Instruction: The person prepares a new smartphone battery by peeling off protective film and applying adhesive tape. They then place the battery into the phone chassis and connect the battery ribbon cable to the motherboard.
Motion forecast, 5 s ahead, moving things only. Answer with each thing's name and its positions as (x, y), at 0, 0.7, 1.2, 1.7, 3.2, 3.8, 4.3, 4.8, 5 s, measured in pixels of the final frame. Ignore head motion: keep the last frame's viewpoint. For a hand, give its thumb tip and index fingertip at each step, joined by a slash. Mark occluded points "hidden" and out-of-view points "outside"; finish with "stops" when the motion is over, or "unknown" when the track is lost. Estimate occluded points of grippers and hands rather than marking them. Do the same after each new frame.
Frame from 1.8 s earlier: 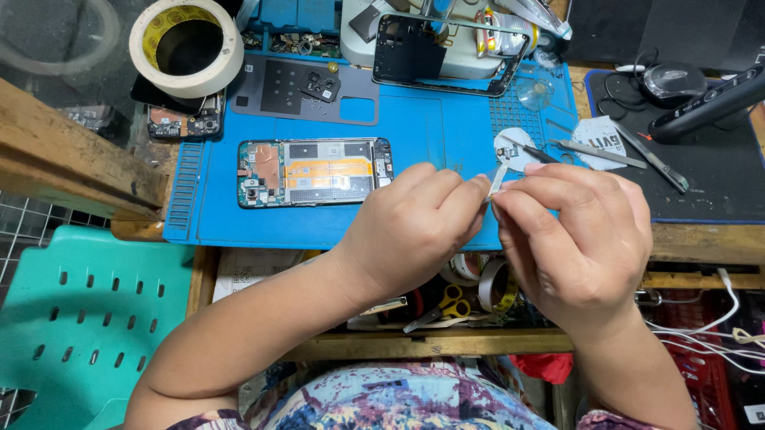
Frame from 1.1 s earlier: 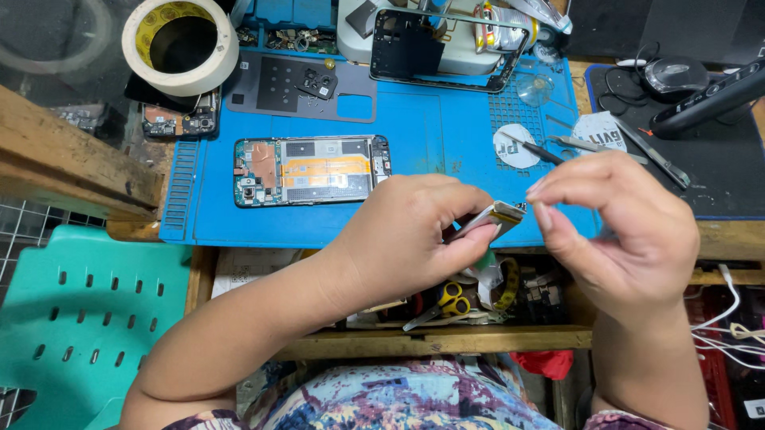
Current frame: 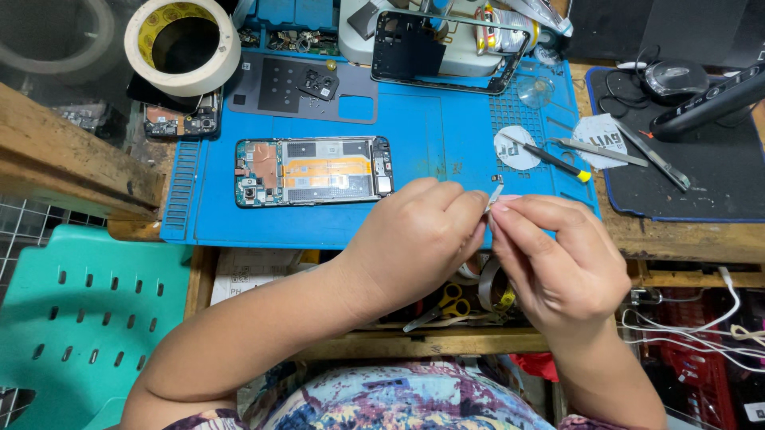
white smartphone battery with yellow edges: (490, 204) (491, 235) (503, 238) (502, 214) (507, 226) (462, 221) (494, 207) (491, 228) (491, 232)
left hand: (481, 229)/(475, 217) (498, 252)/(493, 235) (507, 253)/(511, 236) (496, 235)/(496, 209) (503, 247)/(505, 221) (465, 231)/(458, 224) (496, 219)/(485, 204) (499, 246)/(495, 225) (496, 252)/(494, 230)
right hand: (495, 219)/(502, 205) (497, 225)/(522, 211) (542, 223)/(531, 219) (518, 215)/(530, 202) (514, 217)/(527, 220) (625, 195)/(629, 203) (531, 211)/(551, 205) (518, 207)/(527, 215) (515, 208)/(529, 209)

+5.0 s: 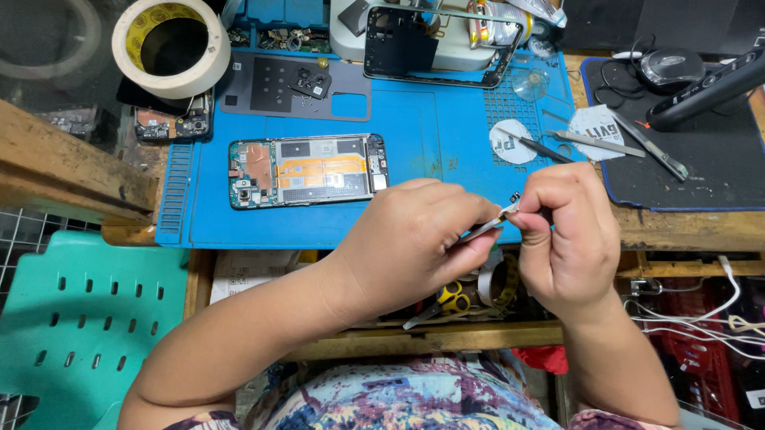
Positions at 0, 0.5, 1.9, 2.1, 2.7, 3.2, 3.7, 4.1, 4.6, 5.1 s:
white smartphone battery with yellow edges: (486, 227) (480, 253) (466, 202) (465, 206) (474, 208) (473, 204) (464, 198) (462, 199) (473, 216) (469, 202)
left hand: (491, 247)/(488, 224) (482, 272)/(479, 257) (480, 212)/(469, 199) (479, 214)/(468, 200) (476, 229)/(470, 206) (469, 214)/(464, 199) (471, 209)/(458, 191) (474, 206)/(474, 180) (479, 234)/(479, 222) (481, 216)/(487, 200)
right hand: (510, 202)/(525, 203) (519, 245)/(524, 240) (502, 188)/(511, 171) (496, 189)/(503, 171) (486, 191)/(505, 178) (535, 181)/(534, 173) (497, 187)/(502, 171) (492, 186)/(510, 176) (506, 225)/(514, 203) (526, 201)/(531, 183)

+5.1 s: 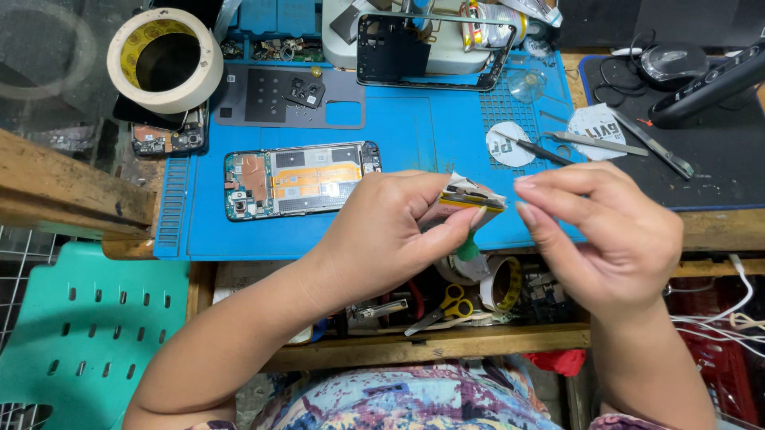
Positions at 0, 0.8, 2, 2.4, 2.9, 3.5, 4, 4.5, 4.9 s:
white smartphone battery with yellow edges: (466, 205) (468, 209) (478, 219) (478, 227) (451, 219) stops
left hand: (478, 220)/(485, 203) (479, 227)/(453, 218) (484, 235)/(496, 220) (486, 247)/(485, 220) (438, 169)/(430, 176) (420, 174)/(420, 169) (417, 171)/(414, 172) (422, 173)/(414, 171) (421, 176)/(414, 167)
right hand: (525, 203)/(529, 185) (499, 207)/(506, 196) (499, 205)/(502, 196) (503, 210)/(495, 211) (463, 167)/(456, 161) (441, 175)/(448, 159) (458, 160)/(454, 151) (460, 179)/(445, 173) (469, 162)/(455, 136)

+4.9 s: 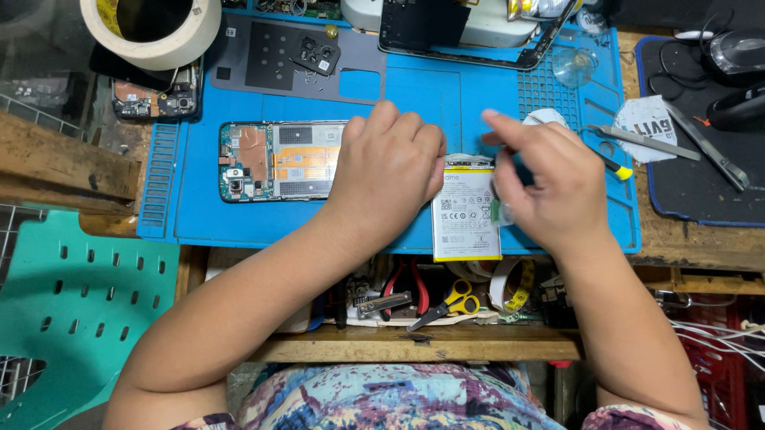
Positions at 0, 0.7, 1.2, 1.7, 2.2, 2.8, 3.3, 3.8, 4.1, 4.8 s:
metal tweezers: (648, 142) (648, 142) (648, 142) (648, 142) (648, 142) (648, 142) (648, 142) (648, 143) (648, 144) (612, 93)
left hand: (440, 164)/(433, 154) (467, 144)/(462, 139) (470, 154)/(461, 166) (469, 155)/(460, 168) (468, 153)/(459, 167) (455, 150)/(453, 130) (458, 194)/(461, 170) (450, 213)/(450, 168) (455, 213)/(456, 172) (447, 207)/(443, 174)
right hand: (498, 153)/(485, 122) (522, 163)/(523, 122) (528, 164)/(524, 121) (540, 145)/(527, 129) (538, 145)/(527, 138) (493, 152)/(493, 136) (485, 159)/(481, 147) (664, 123)/(667, 107) (660, 153)/(668, 130) (601, 100)/(598, 78)

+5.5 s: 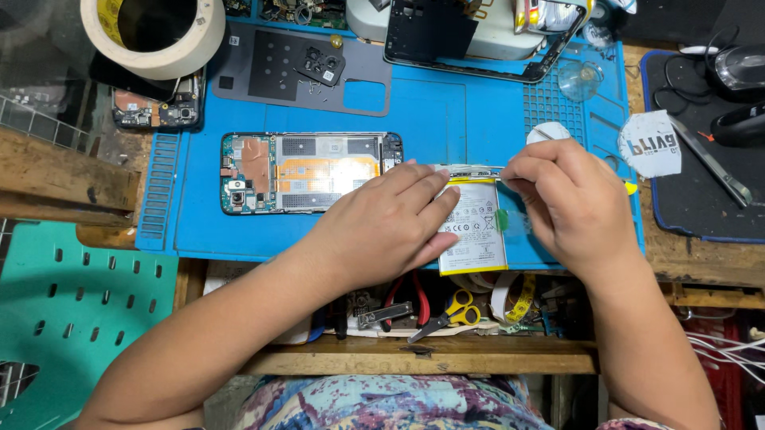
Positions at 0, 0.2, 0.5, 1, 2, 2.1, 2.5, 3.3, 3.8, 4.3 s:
metal tweezers: (526, 178) (526, 170) (516, 174) (512, 175) stops
left hand: (452, 240)/(449, 193) (450, 241)/(451, 198) (450, 239)/(454, 197) (452, 234)/(452, 196) (453, 230)/(455, 193) (453, 228)/(458, 191) (448, 232)/(462, 190) (447, 162)/(449, 151) (451, 173)/(452, 171) (455, 169)/(454, 172)
right hand: (508, 179)/(512, 171) (505, 181)/(523, 177) (496, 182)/(512, 179) stops

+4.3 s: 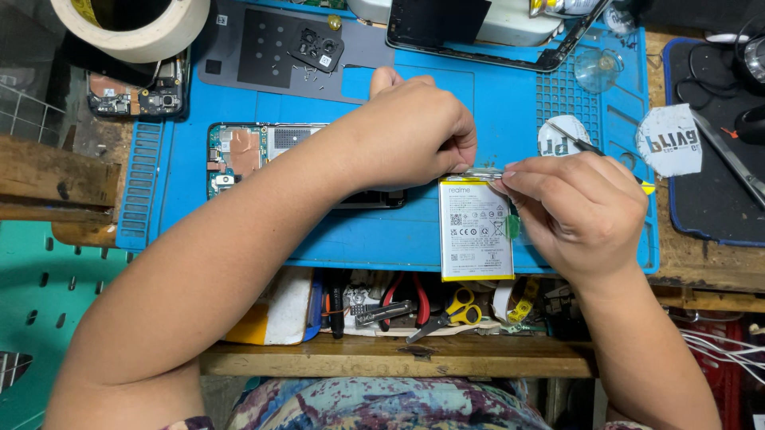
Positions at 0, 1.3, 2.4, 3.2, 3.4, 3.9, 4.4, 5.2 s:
metal tweezers: (514, 177) (519, 177) (564, 177) (572, 180) stops
left hand: (457, 165)/(456, 168) (459, 166)/(455, 169) (469, 166)/(460, 166) (477, 162)/(468, 162) (477, 167)/(467, 168) (472, 165)/(461, 167) stops
right hand: (502, 186)/(513, 185) (502, 183)/(515, 182) (510, 178)/(528, 179) (508, 179)/(527, 183) (510, 180)/(525, 184) (514, 179)/(526, 183) (510, 179)/(522, 183) (507, 180)/(514, 184)

